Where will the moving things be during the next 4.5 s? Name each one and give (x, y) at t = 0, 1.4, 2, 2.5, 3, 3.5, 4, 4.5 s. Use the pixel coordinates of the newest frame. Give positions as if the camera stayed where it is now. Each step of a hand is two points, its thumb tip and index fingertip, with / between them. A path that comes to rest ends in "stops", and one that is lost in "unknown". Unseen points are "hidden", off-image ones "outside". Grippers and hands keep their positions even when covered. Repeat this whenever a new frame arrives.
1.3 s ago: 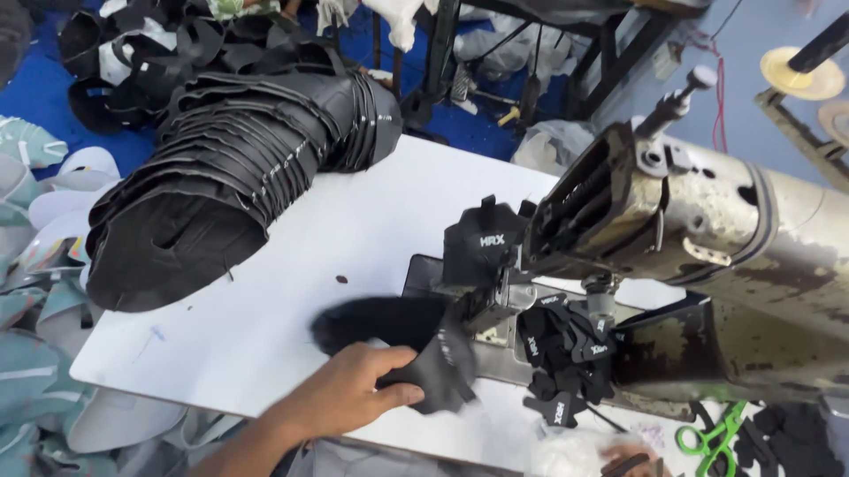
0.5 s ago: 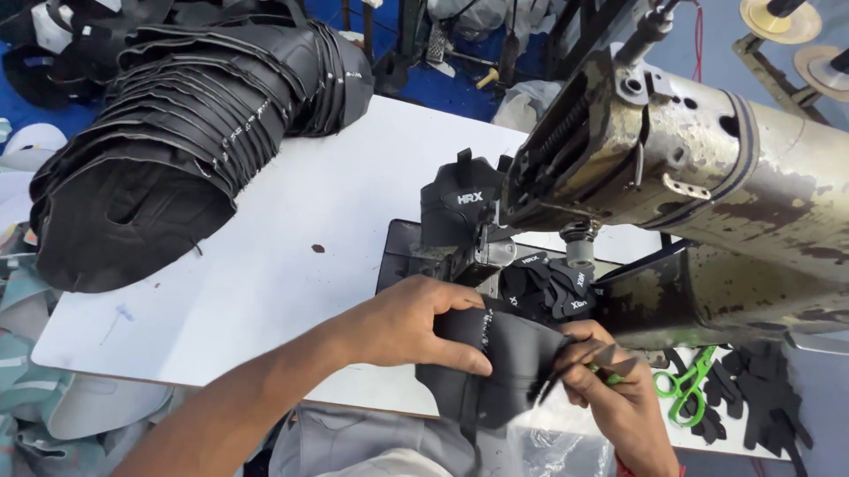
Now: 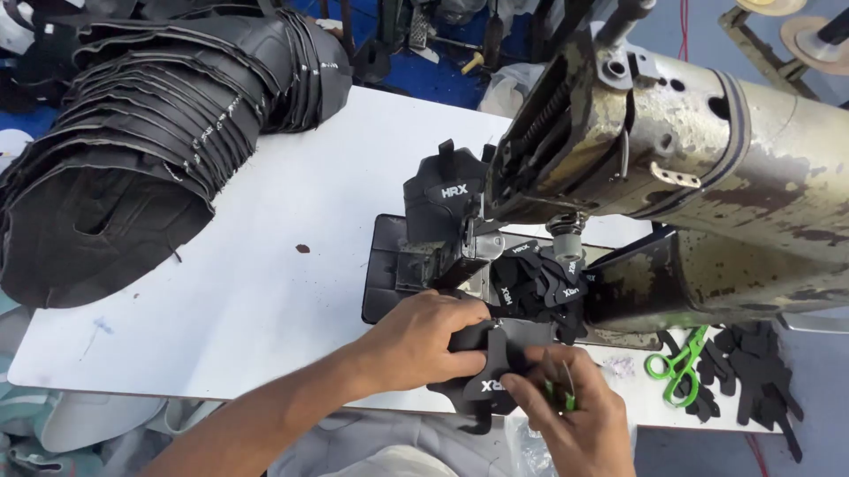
black shoe upper: (494, 364) (474, 357) (471, 353) (473, 353) (472, 345) (471, 338) (465, 306) (460, 274)
green-handled thread snips: (561, 390) (545, 333) (544, 326) (538, 330) (541, 322) (538, 317) (527, 277) (523, 252)
black HRX logo patch: (494, 378) (475, 357) (473, 353) (473, 353) (472, 346) (468, 339) (457, 304) (456, 272)
left hand: (484, 360)/(482, 333) (477, 340)/(458, 329) (475, 338)/(458, 328) (475, 338)/(461, 323) (472, 330)/(458, 316) (469, 323)/(460, 312) (455, 281)/(447, 285) (453, 246)/(450, 251)
right hand: (510, 385)/(528, 360) (494, 358)/(514, 327) (490, 353)/(515, 321) (497, 358)/(514, 327) (496, 346)/(518, 319) (493, 341)/(516, 314) (482, 304)/(507, 263) (482, 271)/(494, 246)

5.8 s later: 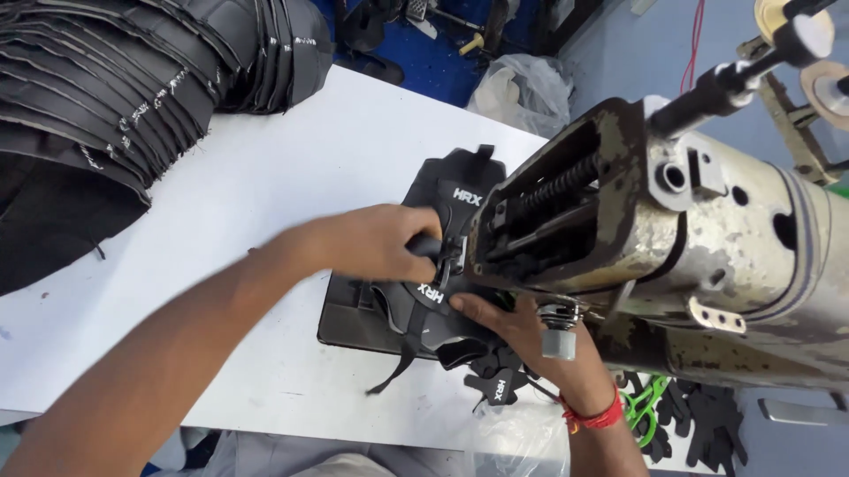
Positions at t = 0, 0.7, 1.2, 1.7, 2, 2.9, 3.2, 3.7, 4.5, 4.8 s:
black shoe upper: (444, 307) (445, 312) (449, 307) (449, 289) (446, 274) (450, 266) (432, 293) (446, 309) stops
black shoe upper: (458, 195) (458, 195) (458, 195) (458, 195) (458, 195) (458, 195) (450, 194) (384, 246) (378, 200) (381, 202)
green-handled thread snips: hidden (517, 299) (515, 303) (518, 295) hidden hidden hidden hidden hidden (438, 311)
black HRX logo patch: (431, 291) (433, 290) (437, 267) (439, 250) (434, 251) (442, 237) (427, 264) (446, 307) stops
left hand: (424, 266)/(423, 243) (442, 307)/(426, 255) (440, 288)/(444, 229) (443, 271)/(445, 222) (440, 270)/(418, 223) (440, 257)/(438, 204) (444, 227)/(410, 243) (366, 307)/(335, 316) (333, 291)/(323, 275) (325, 293)/(329, 273)
right hand: (469, 314)/(472, 282) (478, 306)/(483, 287) (476, 303)/(489, 286) (504, 306)/(486, 280) (510, 258)/(509, 232) (515, 284)/(515, 263) (520, 284)/(526, 265) (626, 328)/(598, 322) (391, 290)/(437, 286) (396, 296)/(444, 293)

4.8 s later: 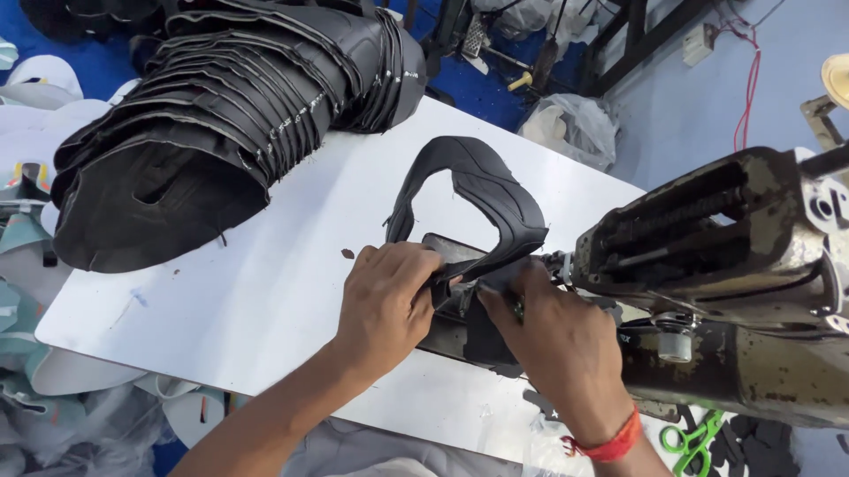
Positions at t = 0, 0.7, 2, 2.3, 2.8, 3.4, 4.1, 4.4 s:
black shoe upper: (478, 212) (513, 94) hidden hidden hidden hidden hidden hidden
green-handled thread snips: (520, 310) hidden (579, 324) (580, 317) (583, 323) (582, 326) (609, 331) (595, 327)
left hand: (421, 286)/(433, 267) (463, 235)/(463, 164) (509, 308)/(516, 276) (508, 308)/(515, 281) (518, 312)/(517, 285) (514, 308)/(516, 281) (525, 309)/(516, 281) (523, 307)/(517, 283)
right hand: (484, 294)/(525, 295) (574, 337)/(585, 322) (550, 327)/(546, 310) (542, 322)/(547, 319) (546, 306)/(558, 319) (548, 306)/(560, 319) (597, 315)/(578, 308) (555, 312)/(552, 310)

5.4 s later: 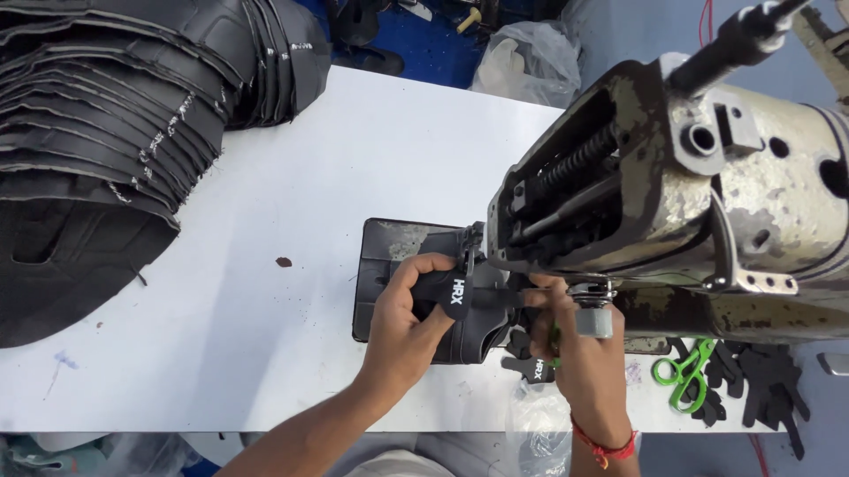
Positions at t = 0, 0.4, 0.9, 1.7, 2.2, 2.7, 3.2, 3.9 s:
black shoe upper: (468, 302) (470, 302) (468, 301) (454, 293) (448, 285) (450, 275) (451, 265) (453, 261)
green-handled thread snips: (554, 339) (561, 304) (552, 300) (538, 293) (532, 298) (533, 290) (540, 305) (492, 358)
black HRX logo patch: (456, 291) (459, 291) (458, 290) (456, 287) (455, 285) (456, 276) (458, 265) (456, 262)
left hand: (465, 296)/(455, 268) (467, 295)/(457, 268) (463, 295)/(456, 269) (426, 279)/(434, 259) (451, 287)/(449, 286) (454, 272)/(457, 267) (451, 265)/(450, 250) (454, 273)/(440, 245)
right hand: (549, 287)/(531, 289) (516, 291)/(515, 291) (542, 283)/(526, 281) (482, 291)/(499, 274) (481, 288)/(501, 274) (484, 270)/(497, 286) (502, 293)/(512, 286) (462, 339)/(480, 306)

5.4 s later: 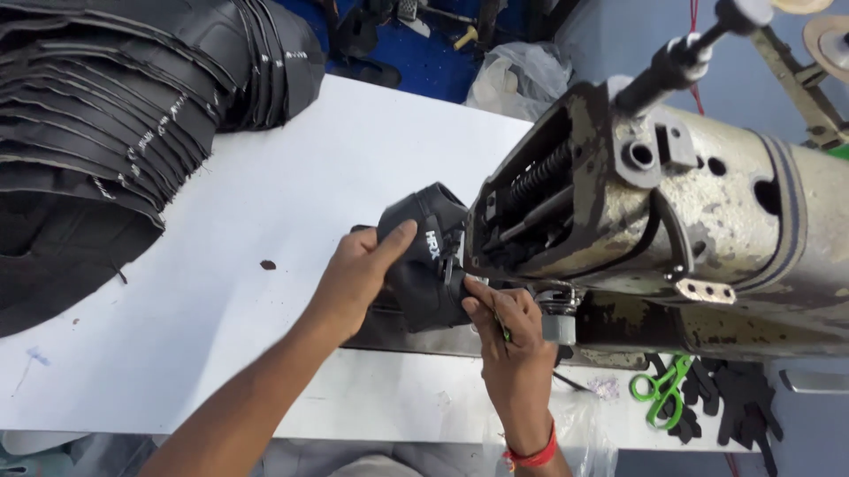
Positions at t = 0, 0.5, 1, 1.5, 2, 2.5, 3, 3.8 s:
black shoe upper: (424, 258) (424, 294) (419, 307) (424, 300) (434, 289) (441, 267) (453, 265) (408, 292)
black HRX logo patch: (432, 245) (418, 285) (426, 297) (428, 292) hidden hidden hidden (440, 272)
left hand: (410, 235)/(402, 258) (425, 272)/(425, 224) (430, 301)/(431, 249) (429, 292)/(436, 248) (434, 277)/(431, 234) (451, 253)/(462, 210) (464, 233)/(479, 198) (205, 260)/(178, 222)
right hand: (471, 307)/(477, 282) (470, 335)/(460, 299) (487, 325)/(472, 291) (500, 315)/(474, 283) (498, 292)/(482, 269) (502, 305)/(490, 283) (501, 314)/(496, 276) (577, 276)/(591, 250)

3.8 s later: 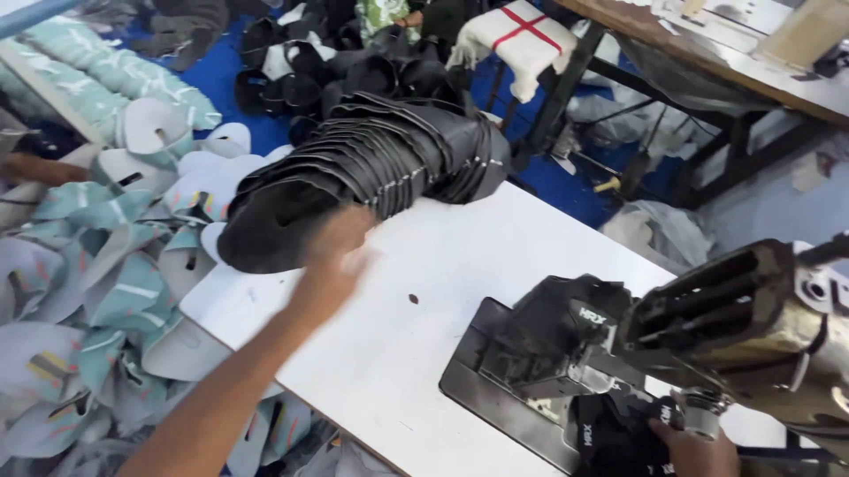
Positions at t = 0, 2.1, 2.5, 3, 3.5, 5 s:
black shoe upper: (272, 228) outside outside outside outside (519, 463)
green-handled thread snips: hidden outside outside outside outside (592, 471)
black HRX logo patch: hidden hidden outside outside outside (513, 465)
left hand: (370, 256)/(370, 223) outside outside/(503, 439) (517, 466)/(512, 444) outside/(523, 452) (520, 450)/(511, 432)
right hand: (654, 422)/(676, 403) outside outside outside outside (530, 468)/(564, 445)

